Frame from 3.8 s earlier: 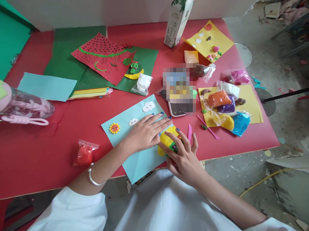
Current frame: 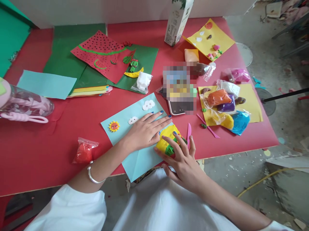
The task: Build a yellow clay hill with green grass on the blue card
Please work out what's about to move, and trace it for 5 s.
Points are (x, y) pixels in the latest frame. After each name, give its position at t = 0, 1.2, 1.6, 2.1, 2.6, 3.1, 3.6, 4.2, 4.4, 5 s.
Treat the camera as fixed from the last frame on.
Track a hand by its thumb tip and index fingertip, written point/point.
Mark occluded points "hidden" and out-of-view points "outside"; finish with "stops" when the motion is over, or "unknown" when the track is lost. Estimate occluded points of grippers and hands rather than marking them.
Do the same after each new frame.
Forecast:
light blue card with clay picture: (140, 135) (142, 135) (143, 135) (143, 135) (144, 137) (148, 140) (146, 135) stops
left hand: (158, 131)/(172, 120) (159, 142)/(173, 137) (159, 142)/(172, 139) (154, 146)/(168, 146) (149, 154)/(163, 154) (162, 155)/(167, 131) (167, 154)/(168, 122) (167, 154)/(167, 122) (167, 155)/(169, 125) (166, 153)/(171, 143)
right hand: (163, 163)/(155, 150) (187, 138)/(179, 124) (183, 139)/(173, 129) (183, 139)/(173, 130) (183, 139)/(173, 130) (185, 147)/(179, 132) (170, 154)/(166, 139) (169, 162)/(162, 150) (172, 166)/(164, 155) (179, 155)/(172, 139)

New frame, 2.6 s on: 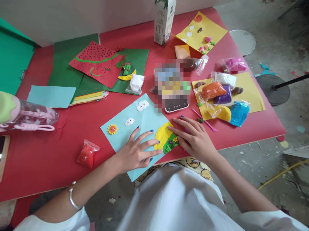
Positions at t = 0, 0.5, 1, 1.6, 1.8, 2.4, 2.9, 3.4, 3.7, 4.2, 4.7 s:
bag of red clay: (88, 154) (88, 154) (88, 154) (88, 154) (88, 154) (88, 154) (88, 154) (88, 154) (88, 154) (88, 151) (108, 134)
left hand: (148, 153)/(161, 152) (159, 152)/(163, 129) (165, 151)/(163, 120) (165, 151)/(163, 121) (165, 152)/(165, 123) (163, 150)/(167, 140) (163, 155)/(167, 146) (162, 157)/(168, 150) (159, 152)/(159, 135) (97, 147)/(82, 132) (112, 134)/(106, 118)
right hand: (179, 135)/(168, 128) (181, 143)/(172, 129) (167, 151)/(162, 137) (166, 159)/(160, 148) (169, 163)/(161, 152) (177, 152)/(168, 136) (177, 152)/(169, 137) (177, 152)/(168, 137) (177, 153)/(169, 137) (175, 153)/(166, 139) (210, 124)/(212, 108)

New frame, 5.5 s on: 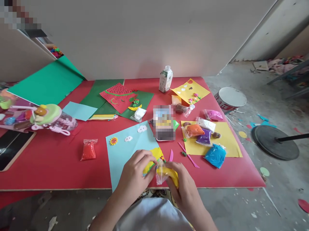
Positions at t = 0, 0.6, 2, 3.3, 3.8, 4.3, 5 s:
bag of yellow clay: (168, 173) (165, 190) (189, 152) stops
left hand: (153, 164)/(159, 167) (157, 190)/(160, 182) (151, 173)/(150, 145) (152, 176)/(152, 148) (150, 178)/(152, 148) (150, 183)/(152, 149) (149, 184)/(152, 148)
right hand: (170, 175)/(164, 167) (168, 191)/(161, 185) (151, 185)/(147, 183) (155, 189)/(146, 182) (154, 197)/(144, 188) (160, 184)/(150, 178) (157, 200)/(146, 194)

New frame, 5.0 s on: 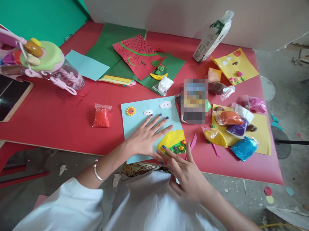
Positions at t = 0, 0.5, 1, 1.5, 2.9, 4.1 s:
left hand: (165, 161)/(173, 126) (157, 132)/(167, 122) (156, 132)/(167, 122) (165, 155)/(170, 125) unknown
right hand: (175, 177)/(164, 170) (171, 169)/(160, 161) (170, 176)/(162, 172) (174, 158)/(167, 153) (174, 160)/(167, 157) (172, 167)/(164, 160)

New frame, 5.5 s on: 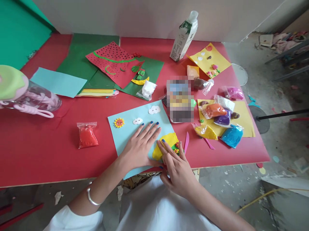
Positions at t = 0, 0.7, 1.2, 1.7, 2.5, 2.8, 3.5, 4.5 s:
pink plastic clay knife: (186, 144) (186, 144) (186, 144) (186, 147) (203, 145) (196, 144) (194, 128) (177, 136)
left hand: (163, 162)/(161, 129) (162, 165)/(167, 134) (166, 163)/(167, 133) (165, 160)/(168, 135) (165, 127)/(177, 116) (170, 109)/(180, 99) (182, 129)/(176, 132) (159, 129)/(157, 133)
right hand: (166, 170)/(159, 166) (182, 161)/(173, 154) (184, 153)/(175, 138) (197, 149)/(186, 146) (201, 142)/(191, 143) (193, 141)/(189, 140) (190, 130)/(186, 127) (168, 138)/(165, 140)

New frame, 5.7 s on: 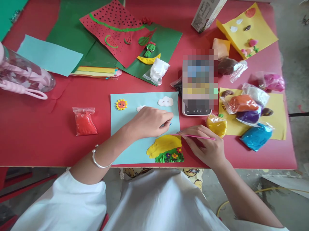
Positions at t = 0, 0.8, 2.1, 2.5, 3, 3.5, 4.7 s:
pink plastic clay knife: (197, 137) (204, 139) (199, 139) (200, 136) (198, 134) (199, 138) (194, 136)
right hand: (187, 135)/(181, 135) (194, 136)/(192, 137) (190, 136)/(184, 136) (191, 134)/(187, 134) (190, 133)/(185, 134) (190, 136)/(185, 137) (183, 135)/(179, 135)

